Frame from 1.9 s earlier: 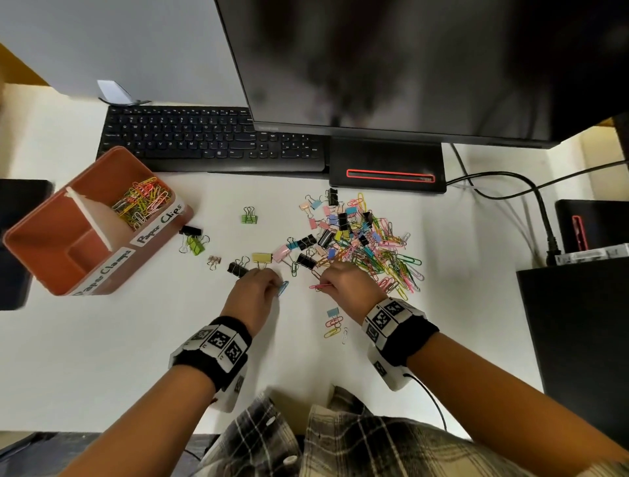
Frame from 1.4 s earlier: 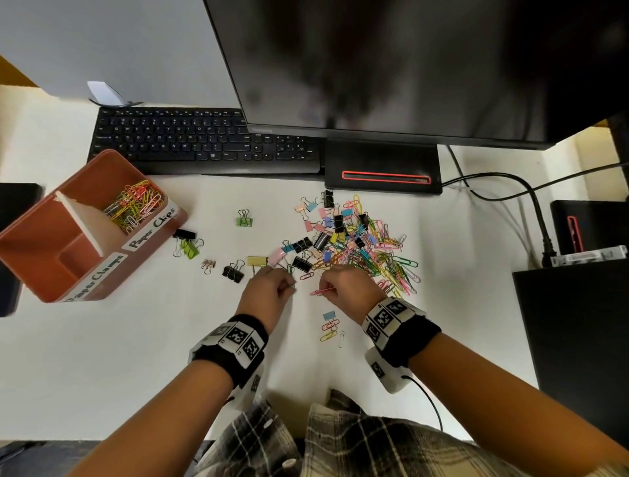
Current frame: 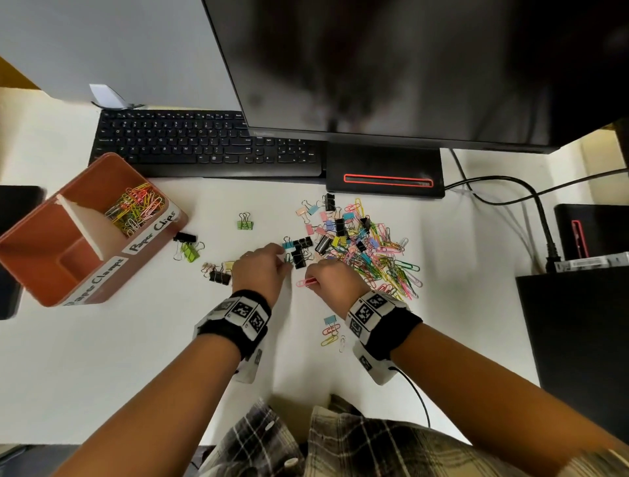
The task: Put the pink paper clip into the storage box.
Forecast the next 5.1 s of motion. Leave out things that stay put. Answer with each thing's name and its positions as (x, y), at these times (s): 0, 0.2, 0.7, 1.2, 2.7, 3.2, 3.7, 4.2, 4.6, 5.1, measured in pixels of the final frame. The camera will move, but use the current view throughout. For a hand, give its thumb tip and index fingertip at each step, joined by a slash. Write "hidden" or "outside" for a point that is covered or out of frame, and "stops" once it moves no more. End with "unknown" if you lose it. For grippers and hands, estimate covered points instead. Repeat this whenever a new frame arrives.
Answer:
pink paper clips: hidden hidden hidden hidden (364, 298) (361, 297) (368, 299) (349, 312) (387, 306) (364, 298)
pink paper clip: hidden hidden hidden hidden (298, 285) (335, 326) (324, 299) (331, 304) (337, 344) (330, 328)
yellow paper clip: (329, 340) (329, 340) (329, 340) (329, 340) (329, 340) (329, 340) (329, 340) (329, 340) (331, 334) (334, 326)
left hand: (289, 261)/(284, 252) (290, 255)/(291, 255) (254, 248)/(255, 248) (75, 182)/(86, 189) (290, 280)/(286, 282) (328, 329)/(338, 313) (318, 317)/(319, 302) (325, 304)/(319, 304) (338, 348)/(330, 346) (333, 325)/(328, 324)
right hand: (313, 281)/(309, 279) (320, 284)/(319, 285) (301, 276)/(303, 278) (99, 202)/(102, 185) (366, 302)/(363, 293) (365, 298)/(364, 294) (370, 299)/(366, 295) (356, 311)/(349, 305) (386, 311)/(384, 308) (364, 299)/(365, 297)

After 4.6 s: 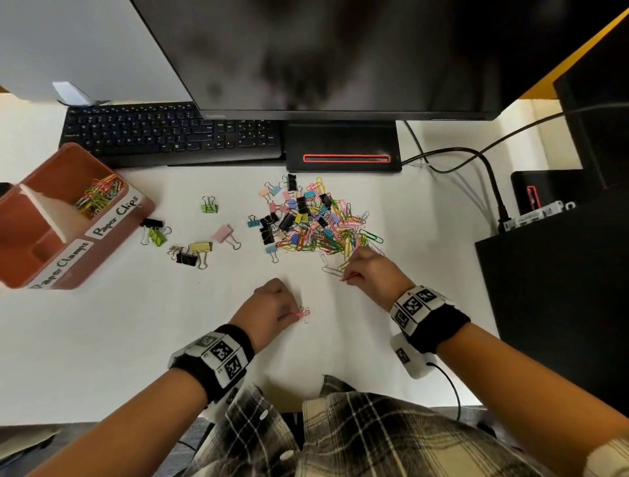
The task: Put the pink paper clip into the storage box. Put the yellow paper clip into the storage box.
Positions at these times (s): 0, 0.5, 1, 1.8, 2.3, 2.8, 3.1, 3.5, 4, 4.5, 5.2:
pink paper clips: (348, 276) (326, 270) (334, 278) (346, 281) (302, 259) (68, 177) hidden hidden hidden hidden hidden
pink paper clip: (300, 314) (293, 301) (292, 294) (313, 309) hidden hidden hidden hidden hidden hidden hidden
yellow paper clip: (297, 307) (299, 300) (300, 294) (318, 313) hidden hidden hidden hidden hidden hidden hidden
pile of colorful clips: (316, 222) (316, 222) (316, 222) (316, 222) (316, 222) (316, 222) (316, 222) (316, 222) (299, 241) (315, 252) (315, 252)
black binder clip: hidden hidden hidden hidden hidden hidden hidden hidden hidden (364, 218) (385, 216)
left hand: (300, 318)/(293, 317) (295, 297)/(292, 297) (291, 295)/(292, 293) (312, 307)/(311, 304) (259, 280)/(258, 284) (59, 187)/(66, 184) (49, 192)/(65, 178) (251, 225)/(263, 203) (261, 251)/(276, 218) (227, 223)/(228, 217) (266, 227)/(264, 217)
right hand: (347, 281)/(346, 279) (327, 271)/(328, 270) (336, 276)/(337, 276) (351, 282)/(349, 281) (303, 259)/(301, 258) (64, 182)/(67, 160) (140, 169)/(137, 160) (322, 194)/(327, 175) (315, 247)/(309, 221) (360, 221)/(353, 209) (318, 225)/(310, 209)

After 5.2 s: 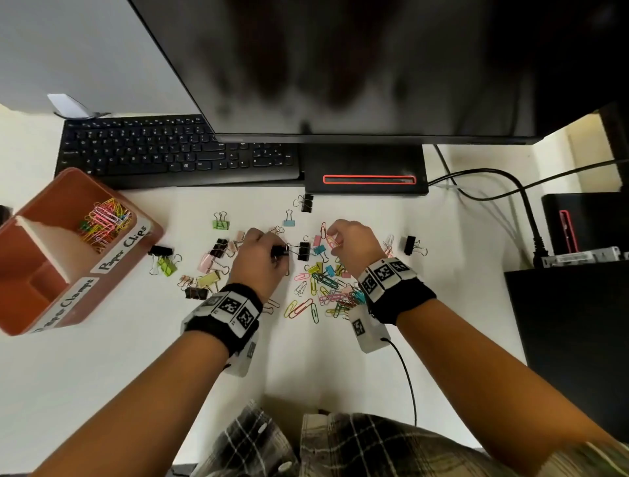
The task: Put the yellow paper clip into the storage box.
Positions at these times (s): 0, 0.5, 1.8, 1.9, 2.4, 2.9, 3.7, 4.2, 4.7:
black binder clip: (279, 252) (260, 239) stops
pink paper clips: (332, 238) (335, 234) (337, 244) (337, 243) (343, 240) (352, 229) (337, 251) (343, 244) (84, 192)
pink and yellow paper clips: (298, 308) (298, 308) (298, 308) (298, 308) (298, 308) (298, 308) (285, 284) (276, 267) (85, 206)
left hand: (285, 257)/(282, 244) (277, 271)/(278, 253) (294, 274)/(292, 272) (293, 270)/(290, 271) (303, 273)/(303, 268) (303, 284)/(300, 272) (294, 291)/(303, 285) (276, 267)/(278, 265) (74, 208)/(77, 211)
right hand: (339, 252)/(330, 234) (335, 236)/(335, 234) (341, 252)/(334, 240) (341, 252)/(335, 237) (344, 245)/(340, 238) (355, 232)/(350, 224) (339, 253)/(340, 245) (336, 245)/(337, 245) (81, 202)/(87, 196)

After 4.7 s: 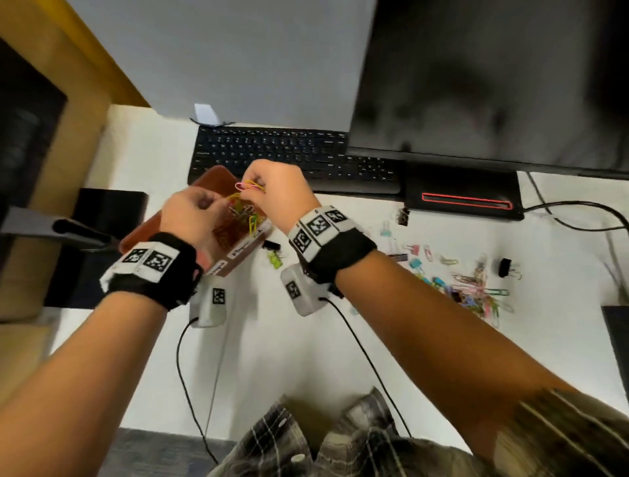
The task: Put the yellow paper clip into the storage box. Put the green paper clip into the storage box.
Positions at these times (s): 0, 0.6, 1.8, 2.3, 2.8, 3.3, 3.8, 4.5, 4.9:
green paper clip: hidden hidden (417, 322) (408, 318) (413, 293) (405, 291) (425, 303) (412, 313) (424, 303)
yellow paper clip: hidden hidden (373, 295) (373, 295) (373, 295) (373, 295) (373, 295) (377, 306) (372, 309)
left hand: (226, 198)/(226, 202) (287, 263)/(288, 262) (333, 276)/(340, 275) (357, 267)/(355, 263) (358, 262)/(353, 263) (352, 263)/(347, 258) (359, 270)/(360, 270) (367, 315)/(366, 313) (360, 315)/(362, 315)
right hand: (243, 194)/(246, 189) (343, 268)/(345, 260) (406, 329)/(406, 306) (408, 316)/(401, 315) (405, 298)/(404, 287) (408, 293)/(398, 285) (425, 308)/(415, 296) (415, 307)/(408, 307) (423, 303)/(411, 283)

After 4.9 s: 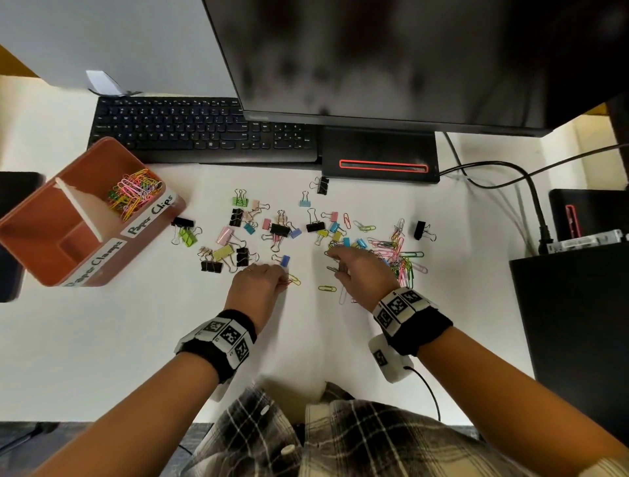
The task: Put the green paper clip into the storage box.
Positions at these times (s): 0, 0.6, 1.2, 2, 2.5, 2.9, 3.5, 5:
green paper clip: (332, 269) (328, 268) (320, 294) (219, 223) hidden hidden hidden hidden
left hand: (280, 287)/(281, 287) (282, 290)/(283, 287) (286, 279)/(286, 278) (132, 210)/(137, 208) (110, 201)/(122, 190) (305, 273)/(309, 255) (337, 251)/(338, 242) (298, 272)/(300, 263)
right hand: (339, 270)/(329, 251) (334, 268)/(330, 267) (324, 294)/(323, 292) (216, 225)/(212, 226) (172, 225)/(164, 213) (365, 291)/(365, 279) (366, 233)/(361, 216) (337, 258)/(341, 260)

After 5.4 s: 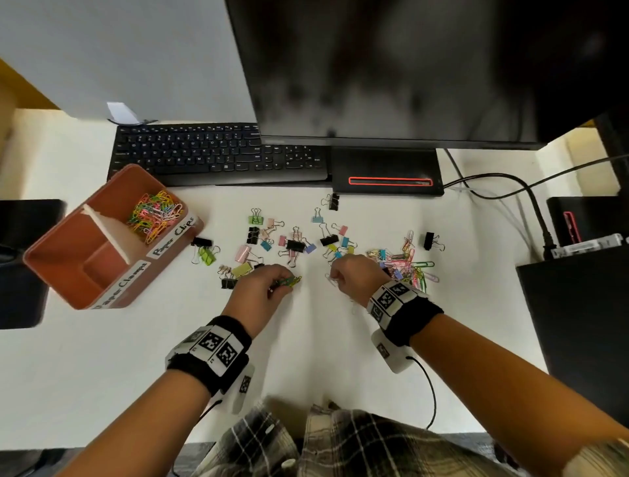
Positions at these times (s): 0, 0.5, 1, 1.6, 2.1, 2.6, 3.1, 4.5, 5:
pile of colorful clips: (405, 268) (405, 268) (405, 268) (401, 260) (401, 263) (414, 256) stops
green paper clips: (290, 281) (129, 206) hidden hidden hidden hidden hidden hidden hidden
green paper clip: hidden hidden hidden (371, 296) (371, 296) (371, 296) (373, 293) (345, 263) hidden
left hand: (288, 287)/(292, 279) (121, 212)/(121, 203) (259, 268)/(265, 250) (323, 230)/(328, 225) (338, 288)/(347, 270) (328, 292)/(337, 274) (334, 285)/(336, 283) (308, 259)/(312, 253) (128, 217)/(120, 198)
right hand: (342, 277)/(333, 275) (146, 212)/(138, 198) (320, 301)/(319, 287) (394, 291)/(392, 259) (407, 292)/(403, 264) (390, 302)/(395, 268) (397, 289)/(390, 278) (359, 253)/(356, 251) (126, 194)/(132, 178)

